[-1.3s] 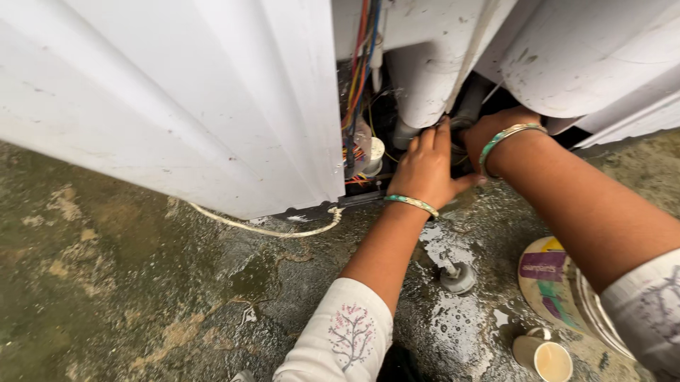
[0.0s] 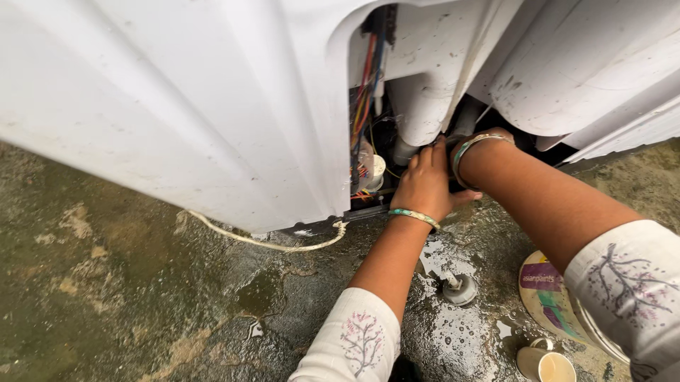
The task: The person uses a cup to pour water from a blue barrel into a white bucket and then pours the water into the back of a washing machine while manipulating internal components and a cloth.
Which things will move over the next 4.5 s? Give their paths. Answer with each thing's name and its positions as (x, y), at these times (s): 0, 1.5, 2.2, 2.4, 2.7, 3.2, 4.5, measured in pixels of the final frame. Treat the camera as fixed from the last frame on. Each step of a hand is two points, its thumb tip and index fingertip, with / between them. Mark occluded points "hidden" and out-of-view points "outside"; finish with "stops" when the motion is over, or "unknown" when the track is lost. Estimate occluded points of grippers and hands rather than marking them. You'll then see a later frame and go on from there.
left hand: (478, 200)/(436, 134) (478, 199)/(460, 147) (593, 372)/(614, 323) (585, 369)/(609, 323) (582, 366)/(607, 321) (553, 303)/(577, 270) (450, 186)/(442, 137)
right hand: (478, 184)/(477, 167) (573, 226)/(550, 191) outside outside outside (608, 338)/(622, 313) (474, 194)/(463, 142)

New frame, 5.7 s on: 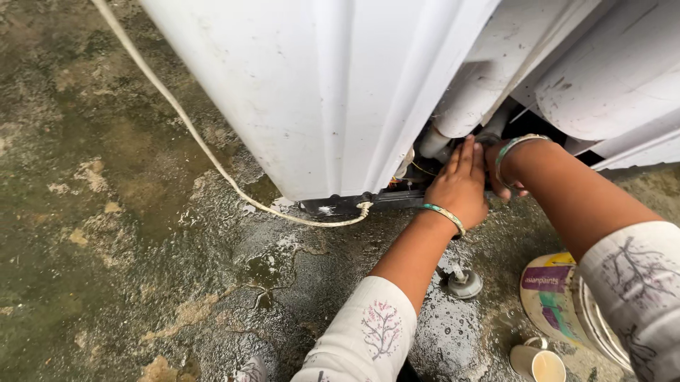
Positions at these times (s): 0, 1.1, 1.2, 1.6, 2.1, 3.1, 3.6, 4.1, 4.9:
left hand: (479, 196)/(475, 142) (465, 191)/(466, 146) (465, 191)/(465, 147) (466, 191)/(466, 146) (463, 190)/(466, 147) (462, 185)/(466, 147) (459, 184)/(467, 147) (460, 190)/(466, 150) (571, 340)/(601, 322)
right hand: (506, 199)/(513, 192) (495, 199)/(474, 166) (494, 198)/(473, 171) (494, 201)/(480, 168) (484, 198)/(481, 180) (495, 191)/(484, 172) (496, 178)/(485, 153) (551, 218)/(536, 184) outside/(633, 352)

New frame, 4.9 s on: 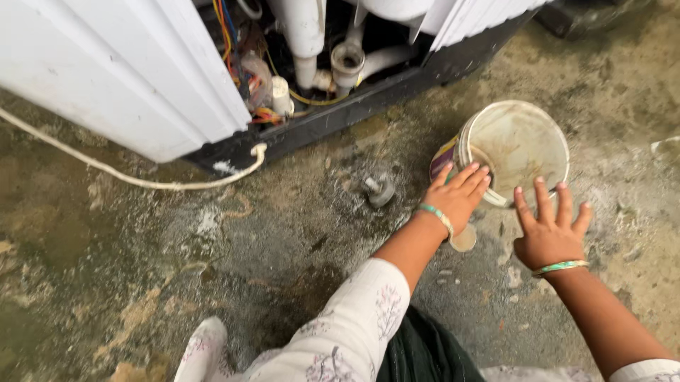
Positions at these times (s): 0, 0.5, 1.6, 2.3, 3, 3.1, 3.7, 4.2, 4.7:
small white cup: (463, 238) (460, 237) (502, 238) (490, 247) (452, 223) stops
left hand: (468, 200)/(487, 177) (454, 210)/(475, 180) (512, 250)/(479, 232) (487, 247)/(469, 248) (417, 138)/(421, 126) (387, 113)/(390, 93) (346, 94)/(321, 52) (339, 93)/(318, 50) (338, 95)/(311, 49)
right hand: (523, 239)/(516, 191) (455, 250)/(473, 217) (500, 245)/(491, 244) (497, 250)/(494, 250) (452, 153)/(453, 147) (422, 119)/(416, 104) (354, 92)/(337, 36) (362, 80)/(337, 42) (362, 88)/(343, 47)

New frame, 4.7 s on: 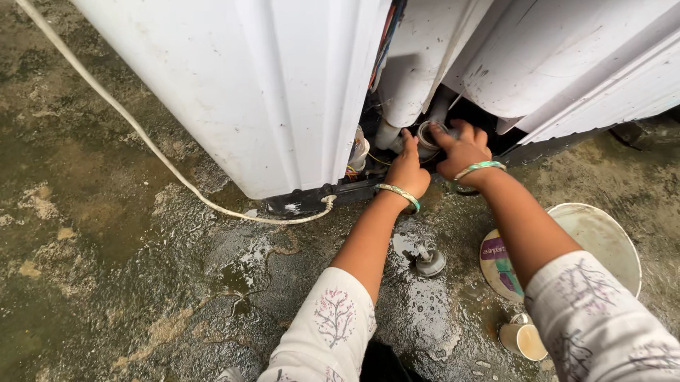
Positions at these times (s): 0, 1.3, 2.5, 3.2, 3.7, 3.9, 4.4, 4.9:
left hand: (419, 172)/(403, 126) (412, 174)/(418, 138) (618, 222)/(616, 173) unknown
right hand: (442, 170)/(432, 130) (460, 164)/(438, 139) outside/(659, 189) unknown

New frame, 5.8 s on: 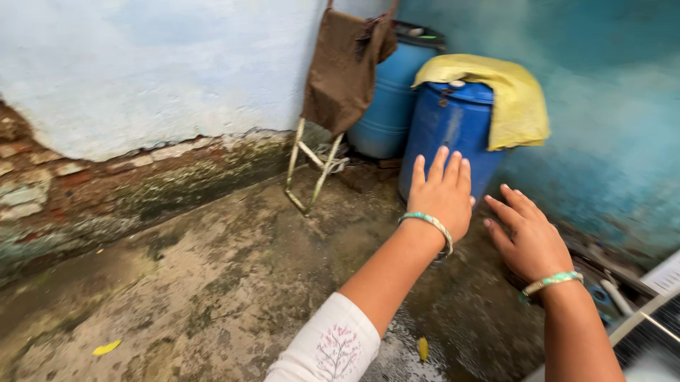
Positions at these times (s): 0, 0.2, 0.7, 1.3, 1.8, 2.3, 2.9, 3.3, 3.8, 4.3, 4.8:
dark plaid cloth: (371, 36) (371, 36) (371, 36) (371, 36) (371, 36) (414, 74) (399, 42) (396, 71) (492, 156) (614, 343) outside
left hand: (470, 200)/(463, 160) (447, 171)/(438, 135) (403, 116)/(396, 88) (414, 89)/(413, 65) (412, 94)/(411, 76) (410, 97)/(411, 78) (412, 54)/(411, 51) (430, 69)/(437, 73) (547, 194)/(550, 197) outside outside
right hand: (488, 225)/(489, 199) (465, 195)/(465, 171) (409, 120)/(407, 101) (422, 94)/(422, 76) (421, 96)/(422, 81) (417, 85)/(416, 81) (421, 38)/(422, 40) (438, 105)/(433, 106) (565, 249)/(570, 244) outside outside

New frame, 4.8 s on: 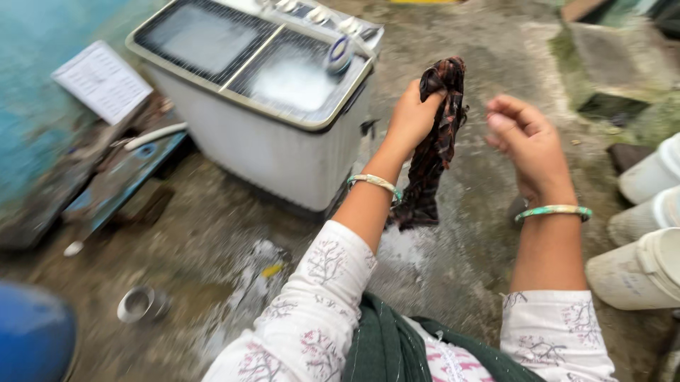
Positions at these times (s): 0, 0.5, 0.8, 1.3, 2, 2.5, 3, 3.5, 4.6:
dark plaid cloth: (438, 133) (553, 87) (612, 58) (651, 64) (644, 11) outside outside outside outside
left hand: (444, 94)/(439, 92) (558, 61)/(564, 66) (622, 31)/(604, 45) (633, 86)/(627, 75) outside outside outside outside outside
right hand: (492, 122)/(493, 101) (557, 102)/(562, 91) (628, 61)/(637, 43) (670, 53)/(675, 44) (648, 14)/(637, 15) outside outside outside outside

